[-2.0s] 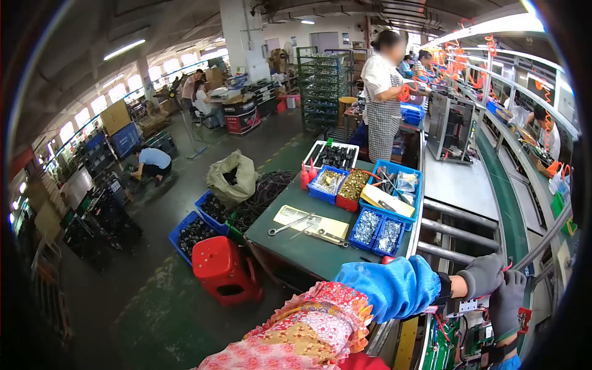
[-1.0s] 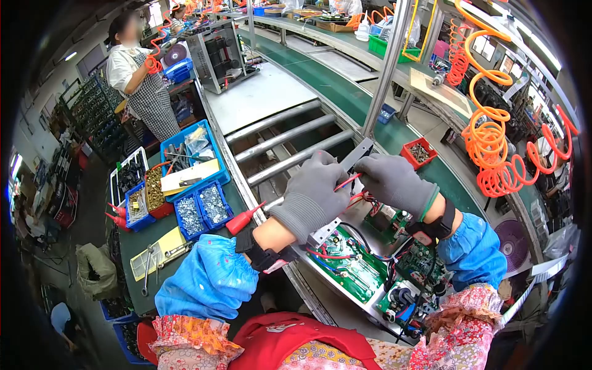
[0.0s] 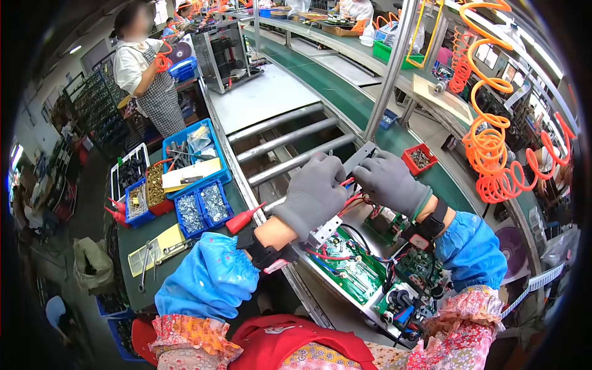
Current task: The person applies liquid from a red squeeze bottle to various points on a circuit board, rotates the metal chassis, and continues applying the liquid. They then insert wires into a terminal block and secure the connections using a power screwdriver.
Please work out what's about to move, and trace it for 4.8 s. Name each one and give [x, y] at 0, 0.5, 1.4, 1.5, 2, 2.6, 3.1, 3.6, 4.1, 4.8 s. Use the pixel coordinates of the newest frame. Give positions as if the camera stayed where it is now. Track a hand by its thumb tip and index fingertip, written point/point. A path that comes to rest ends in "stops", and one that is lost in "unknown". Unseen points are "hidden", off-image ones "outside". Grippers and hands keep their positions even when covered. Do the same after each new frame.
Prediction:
short red wire: [346, 182] [328, 204] stops
short blue wire: [355, 191] [353, 185] [354, 182] [357, 180] [354, 176] [344, 188] stops
long red wire: [352, 201] [352, 201] [352, 201] [352, 201] [352, 201] [363, 180] [361, 178] [357, 176] [351, 187] [351, 187]
left hand: [333, 185]/[337, 178] [334, 186]/[340, 181] [340, 188]/[338, 181] [343, 190]/[339, 182] [341, 189]/[338, 182] [353, 195]/[340, 179] unknown
right hand: [365, 184]/[360, 177] [366, 183]/[364, 177] [366, 179]/[365, 170] [368, 175]/[366, 167] [364, 169]/[366, 163] [372, 167]/[373, 158] [372, 166]/[374, 159] [371, 165]/[373, 156] [391, 156]/[386, 156] [388, 157]/[384, 157]

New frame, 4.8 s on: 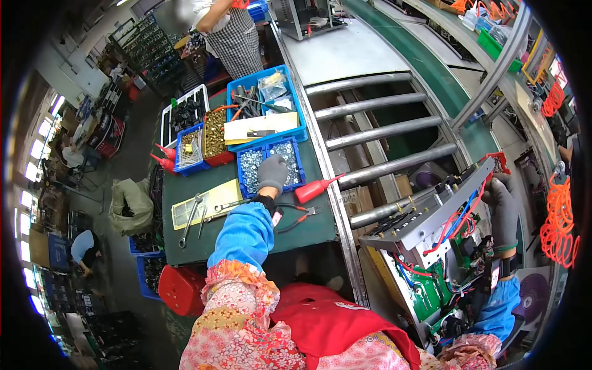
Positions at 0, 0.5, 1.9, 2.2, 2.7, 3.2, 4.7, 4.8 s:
small metal washers: [280, 159] [429, 177] [469, 203] [471, 206] [473, 208] [476, 212] [484, 226] [483, 226]
left hand: [283, 163]/[281, 162] [428, 180]/[429, 175] [466, 207]/[468, 197] [470, 212]/[469, 195] [469, 213]/[472, 202] [473, 216]/[476, 203] [486, 231]/[480, 204] [485, 232]/[480, 211]
right hand: [497, 180]/[493, 177] [511, 231]/[502, 218] [482, 188]/[475, 195] [477, 184]/[475, 193] [478, 185]/[472, 196] [479, 188]/[473, 193] [483, 245]/[483, 226] [483, 246]/[483, 229]

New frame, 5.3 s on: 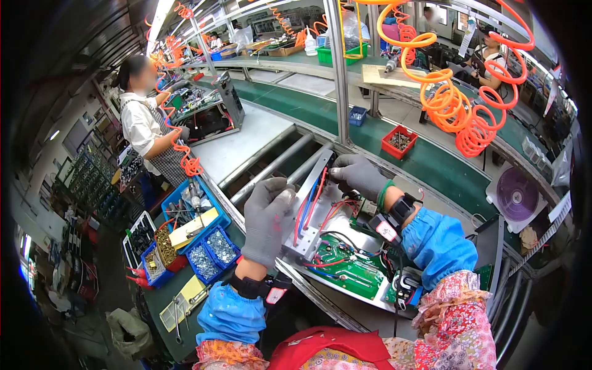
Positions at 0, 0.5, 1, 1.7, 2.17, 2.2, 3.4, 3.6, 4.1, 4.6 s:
small metal washers: hidden hidden hidden hidden hidden hidden [285, 189] [306, 185] [317, 189] [286, 198]
left hand: [286, 194]/[286, 182] [285, 195]/[287, 184] [285, 194]/[288, 183] [264, 201]/[267, 190] [218, 247]/[216, 244] [220, 247]/[218, 244] [280, 195]/[282, 188] [298, 186]/[303, 181] [307, 198]/[307, 187] [281, 201]/[284, 195]
right hand: [331, 172]/[331, 176] [331, 175]/[332, 177] [327, 173]/[328, 178] [330, 171]/[332, 180] [328, 169]/[326, 174] [329, 168]/[327, 174] [332, 169]/[331, 169] [315, 204]/[310, 198] [326, 184]/[326, 196] [328, 181]/[328, 190]

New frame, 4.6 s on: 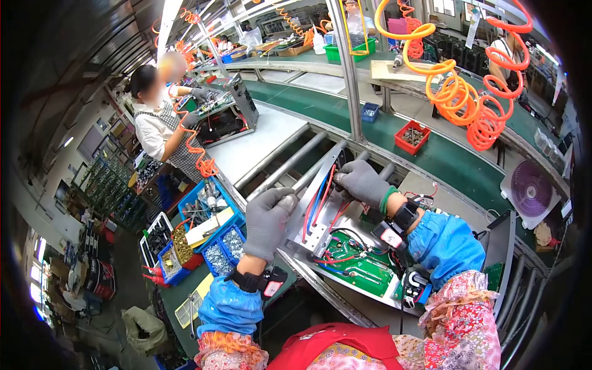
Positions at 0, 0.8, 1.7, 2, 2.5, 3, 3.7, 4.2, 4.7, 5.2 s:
small metal washers: [295, 195] hidden hidden [319, 191] [318, 194] [333, 186] hidden hidden hidden hidden
left hand: [290, 198]/[293, 192] [291, 199]/[293, 195] [297, 192]/[302, 191] [308, 194]/[315, 191] [309, 197]/[314, 189] [280, 202]/[283, 196] [282, 210]/[287, 203] [282, 210]/[291, 207] [243, 258]/[248, 258] [220, 262]/[216, 256]
right hand: [337, 178]/[338, 187] [333, 177]/[338, 179] [331, 185]/[332, 181] [322, 203]/[323, 200] [327, 197]/[324, 197] [332, 184]/[333, 187] [330, 183]/[339, 183] [331, 184]/[335, 186] [327, 180]/[325, 184] [333, 182]/[330, 183]

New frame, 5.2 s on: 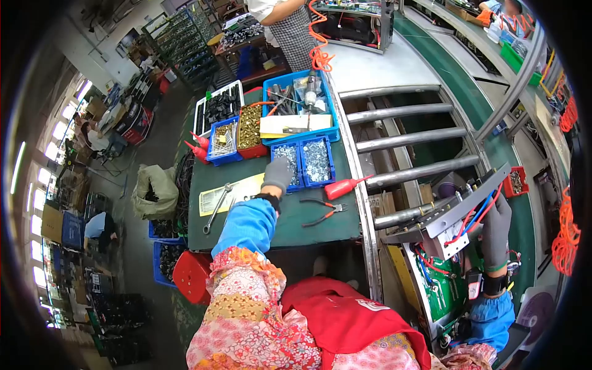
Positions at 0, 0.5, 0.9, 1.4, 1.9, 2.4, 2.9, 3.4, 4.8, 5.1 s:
small silver nuts: hidden hidden [273, 168] [338, 151] [524, 231] [430, 184] [435, 194] [440, 191] [511, 227] [519, 231]
left hand: [289, 170]/[287, 161] [281, 157]/[283, 152] [273, 166]/[273, 161] [337, 142]/[337, 147] [511, 234]/[522, 226] [445, 173]/[446, 160] [444, 188]/[447, 178] [445, 183]/[445, 173] [502, 231]/[507, 218] [503, 245]/[513, 229]
right hand: [488, 195]/[480, 190] [489, 193]/[483, 190] [490, 193]/[482, 193] [485, 195]/[479, 196] [525, 253]/[513, 234] [494, 208]/[490, 204] [487, 200]/[483, 201] [488, 199]/[481, 200] [517, 247]/[503, 231] [526, 240]/[508, 229]

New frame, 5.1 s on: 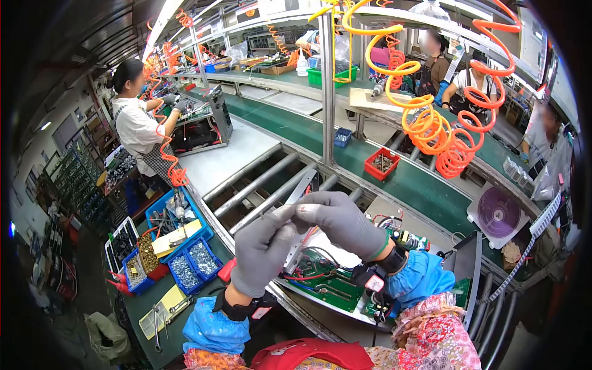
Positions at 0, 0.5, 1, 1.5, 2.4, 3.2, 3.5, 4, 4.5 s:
left hand: [286, 227]/[291, 211] [251, 224]/[255, 215] [252, 228]/[257, 216] [251, 219]/[254, 217] [252, 221]/[256, 216] [253, 221]/[256, 216] [252, 222]/[256, 217] [253, 223]/[254, 216] [248, 216]/[249, 207]
right hand: [302, 209]/[291, 214] [313, 200]/[315, 200] [310, 195]/[310, 206] [309, 197]/[311, 197] [308, 196]/[311, 200] [309, 195]/[312, 197] [311, 194]/[312, 198] [310, 193]/[312, 199] [319, 192]/[317, 191]

